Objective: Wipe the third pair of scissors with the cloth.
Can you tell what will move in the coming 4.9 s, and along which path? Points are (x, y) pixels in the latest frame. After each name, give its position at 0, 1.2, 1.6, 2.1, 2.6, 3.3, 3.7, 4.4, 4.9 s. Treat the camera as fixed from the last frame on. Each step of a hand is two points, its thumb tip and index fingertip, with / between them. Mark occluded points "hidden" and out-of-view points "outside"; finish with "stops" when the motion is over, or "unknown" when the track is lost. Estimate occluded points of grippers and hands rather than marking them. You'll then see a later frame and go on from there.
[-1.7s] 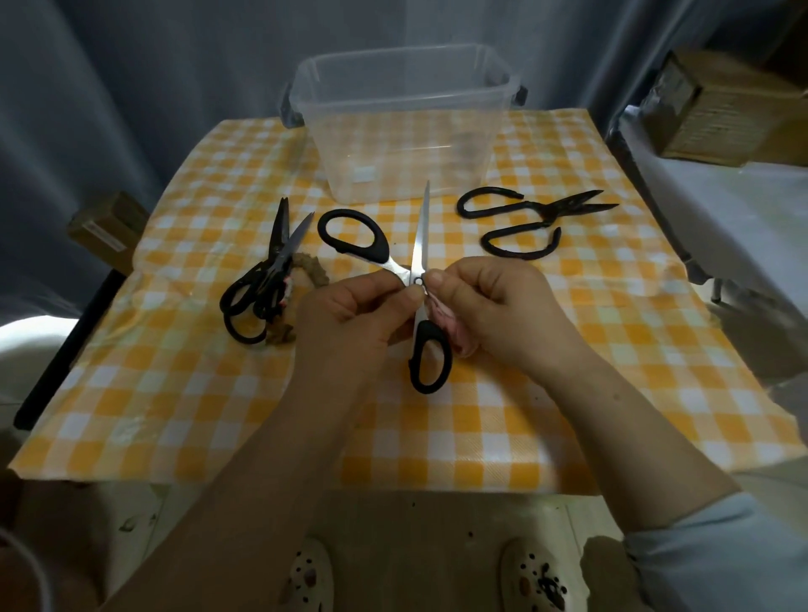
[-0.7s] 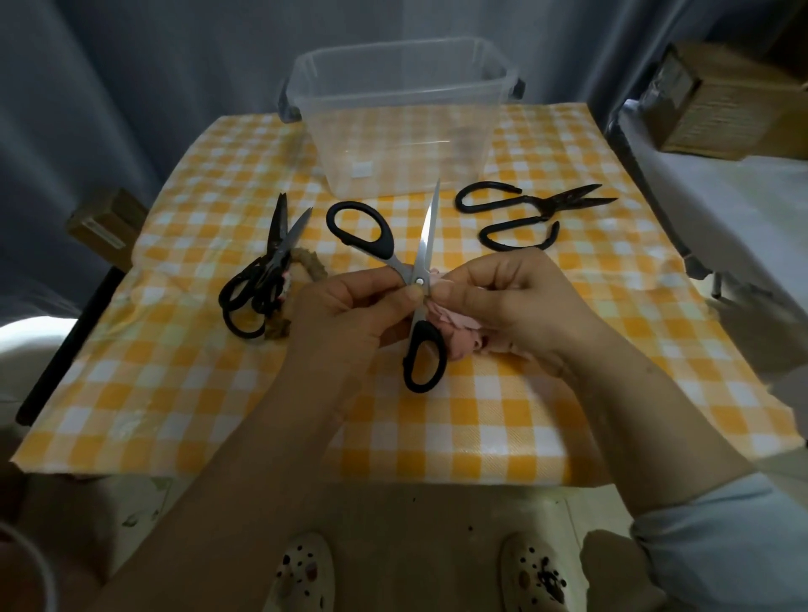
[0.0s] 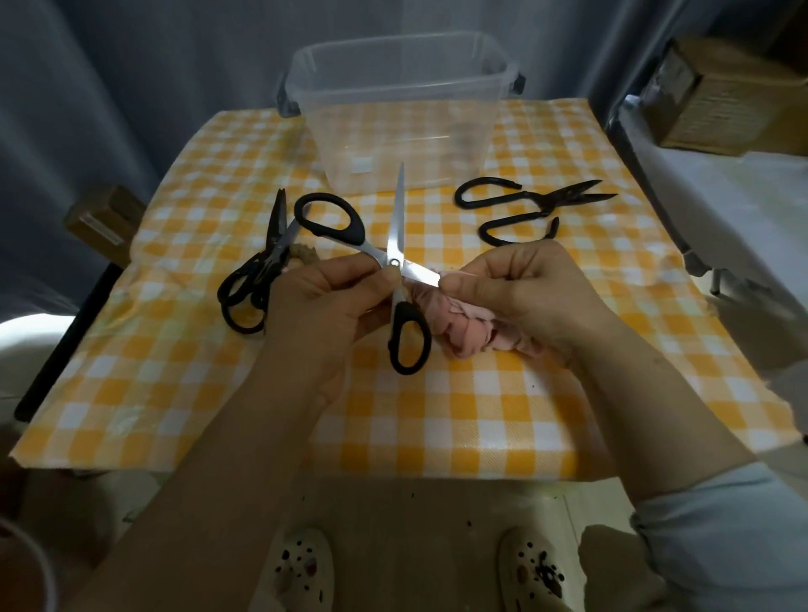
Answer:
silver scissors with black handles: (395, 262) (422, 275) (431, 281) (432, 276) (423, 274) (425, 273) (420, 271) (424, 273) (366, 245)
pink cloth: (467, 327) (470, 295) (470, 307) (467, 308) (460, 300) (445, 256) (476, 302) (455, 293) (467, 309)
left hand: (396, 273)/(408, 265) (419, 283)/(430, 274) (430, 291)/(452, 287) (434, 286)/(454, 285) (425, 284)/(443, 283) (424, 282)/(437, 275) (417, 283)/(421, 271) (421, 281)/(429, 272) (365, 254)/(375, 244)
right hand: (443, 277)/(446, 295) (454, 248)/(435, 260) (436, 294)/(436, 286) (436, 258)/(447, 293) (432, 261)/(435, 295) (429, 250)/(449, 285) (460, 239)/(446, 282) (443, 239)/(453, 291) (467, 264)/(468, 291)

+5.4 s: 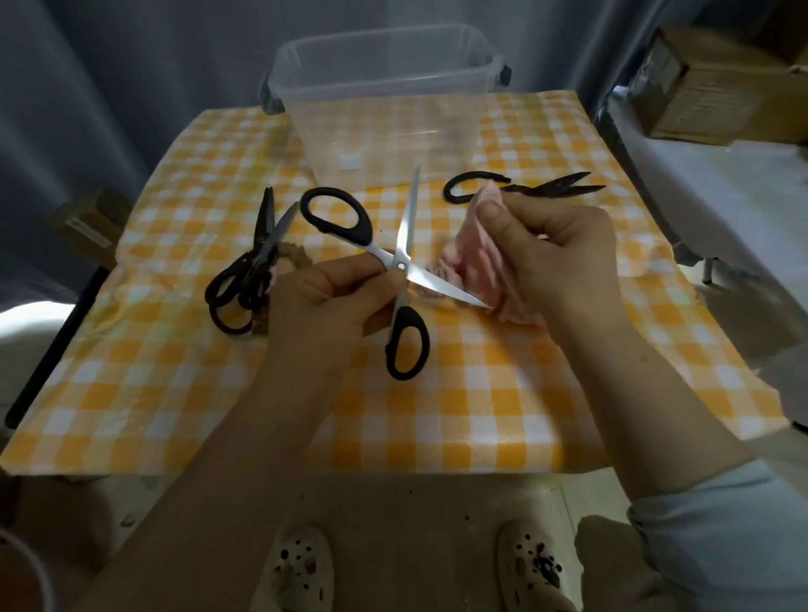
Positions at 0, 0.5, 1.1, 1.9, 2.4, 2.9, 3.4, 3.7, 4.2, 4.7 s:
silver scissors with black handles: (401, 265) (422, 277) (418, 284) (431, 298) (439, 300) (421, 279) stops
pink cloth: (482, 262) (455, 289) (446, 270) (450, 260) (509, 256) (447, 267) (443, 273) (457, 287) (454, 293) (450, 291)
left hand: (399, 276)/(411, 263) (420, 285)/(429, 279) (423, 292)/(430, 286) (437, 304)/(442, 317) (437, 305)/(443, 314) (421, 290)/(429, 272) (419, 290)/(432, 283) (419, 287)/(437, 277) (422, 288)/(433, 278) (429, 293)/(446, 272)
right hand: (489, 196)/(471, 193) (434, 279)/(426, 257) (423, 277)/(421, 256) (427, 282)/(446, 237) (510, 210)/(511, 203) (428, 279)/(424, 272) (424, 280)/(427, 293) (433, 253)/(435, 288) (428, 274)/(425, 275) (427, 271)/(429, 280)

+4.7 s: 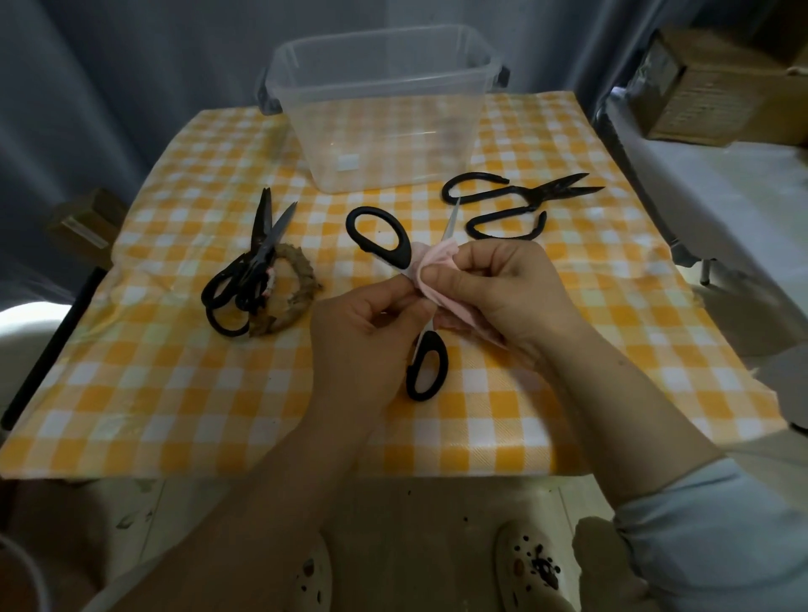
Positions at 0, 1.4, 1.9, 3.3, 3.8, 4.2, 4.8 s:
silver scissors with black handles: (420, 285) (439, 292) (417, 282) (451, 303) (420, 278) (418, 279) (416, 287)
pink cloth: (448, 293) (448, 259) (455, 299) (492, 274) (467, 300) (466, 307) (465, 309)
left hand: (427, 295)/(444, 274) (436, 299)/(447, 300) (420, 294)/(432, 283) (445, 310)/(454, 321) (420, 291)/(435, 274) (417, 286)/(428, 257) (420, 295)/(428, 271)
right hand: (424, 273)/(426, 282) (450, 229)/(453, 282) (435, 282)/(420, 286) (484, 219)/(469, 242) (438, 267)/(424, 278) (427, 273)/(432, 295) (422, 273)/(432, 295)

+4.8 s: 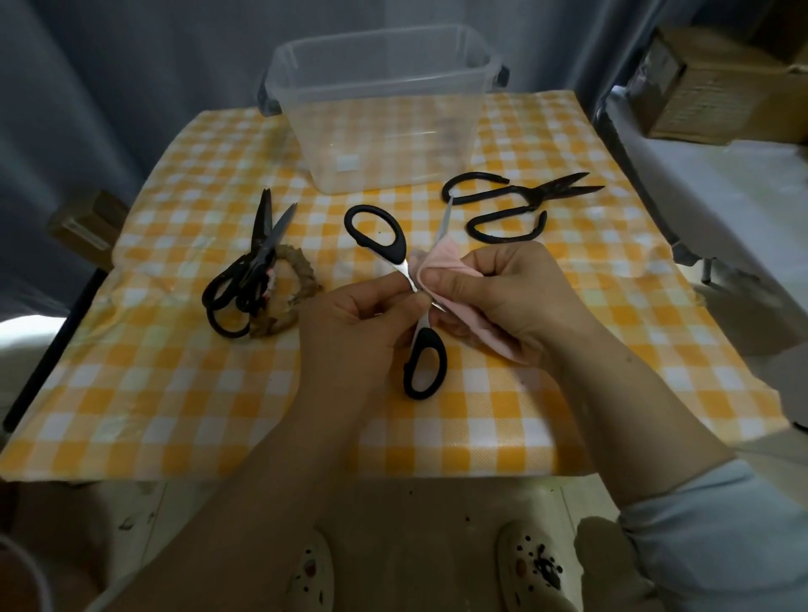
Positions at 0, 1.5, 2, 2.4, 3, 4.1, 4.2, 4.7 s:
silver scissors with black handles: (417, 288) (421, 283) (412, 277) (416, 283) (417, 276) (420, 274) (413, 267) (426, 273)
pink cloth: (466, 309) (505, 269) (463, 313) (460, 316) (455, 313) (462, 294) (478, 294) (466, 310)
left hand: (420, 296)/(428, 271) (417, 295)/(429, 284) (412, 286)/(418, 266) (418, 297)/(422, 269) (426, 296)/(435, 264) (422, 295)/(423, 259) (417, 289)/(418, 252) (435, 314)/(439, 260)
right hand: (422, 273)/(433, 295) (501, 218)/(489, 206) (427, 264)/(415, 275) (426, 281)/(420, 279) (420, 276)/(420, 290) (451, 238)/(445, 283) (469, 229)/(447, 274) (415, 281)/(422, 290)

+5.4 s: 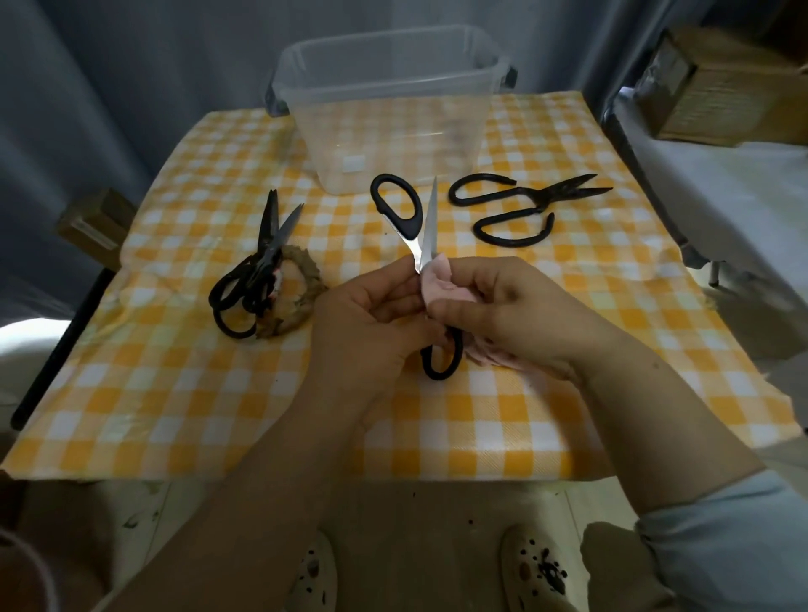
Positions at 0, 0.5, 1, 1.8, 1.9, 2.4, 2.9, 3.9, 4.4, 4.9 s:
silver scissors with black handles: (424, 268) (423, 271) (422, 262) (411, 270) (415, 274) (425, 275) (428, 286) (427, 293) (434, 279) (426, 272)
pink cloth: (454, 295) (453, 296) (482, 313) (485, 307) (487, 293) (486, 305) (446, 285) (444, 299) (499, 277) (483, 317)
left hand: (448, 334)/(440, 256) (446, 337)/(442, 267) (435, 320)/(426, 260) (412, 282)/(426, 260) (412, 282)/(428, 272) (421, 285)/(434, 281) (425, 297)/(436, 290) (426, 303)/(439, 297) (427, 290)/(443, 280) (421, 286)/(433, 268)
right hand: (432, 298)/(411, 303) (423, 298)/(421, 315) (449, 250)/(436, 285) (451, 263)/(442, 270) (473, 237)/(457, 268) (454, 256)/(455, 239) (434, 256)/(439, 258) (435, 268)/(438, 272) (497, 213)/(497, 213) (450, 286)/(437, 253)

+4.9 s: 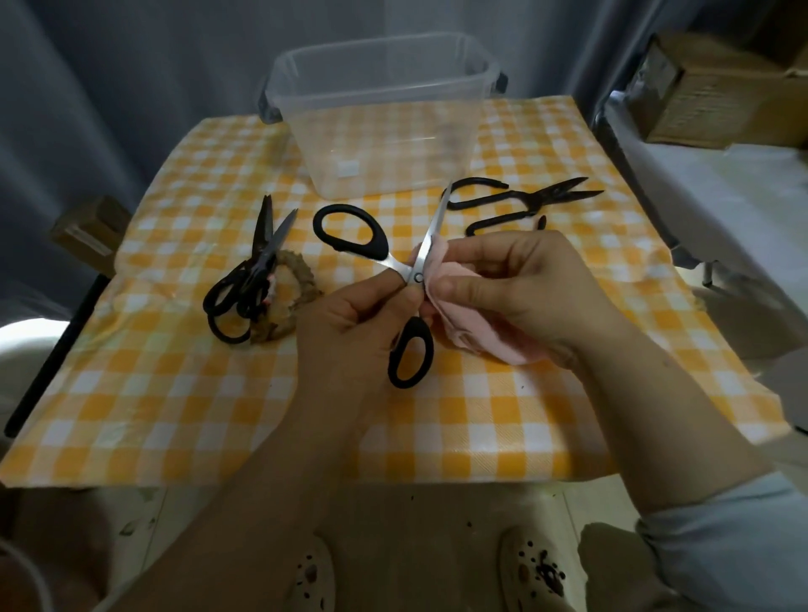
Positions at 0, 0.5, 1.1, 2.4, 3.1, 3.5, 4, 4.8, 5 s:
silver scissors with black handles: (418, 276) (426, 283) (421, 284) (382, 249) (394, 256) (395, 260) (396, 257) (407, 265) (414, 270)
pink cloth: (475, 321) (467, 322) (469, 323) (516, 296) (490, 330) (489, 335) (489, 334) (488, 338) (488, 341)
left hand: (413, 290)/(425, 272) (424, 295)/(434, 276) (425, 295)/(440, 283) (381, 264)/(390, 246) (389, 270)/(396, 246) (392, 273)/(399, 249) (391, 274)/(398, 250) (404, 277)/(414, 258) (409, 282)/(424, 263)
right hand: (441, 290)/(429, 257) (440, 275)/(433, 285) (437, 274)/(428, 274) (517, 215)/(503, 229) (454, 260)/(440, 265) (449, 269)/(448, 275) (448, 275)/(448, 280) stops

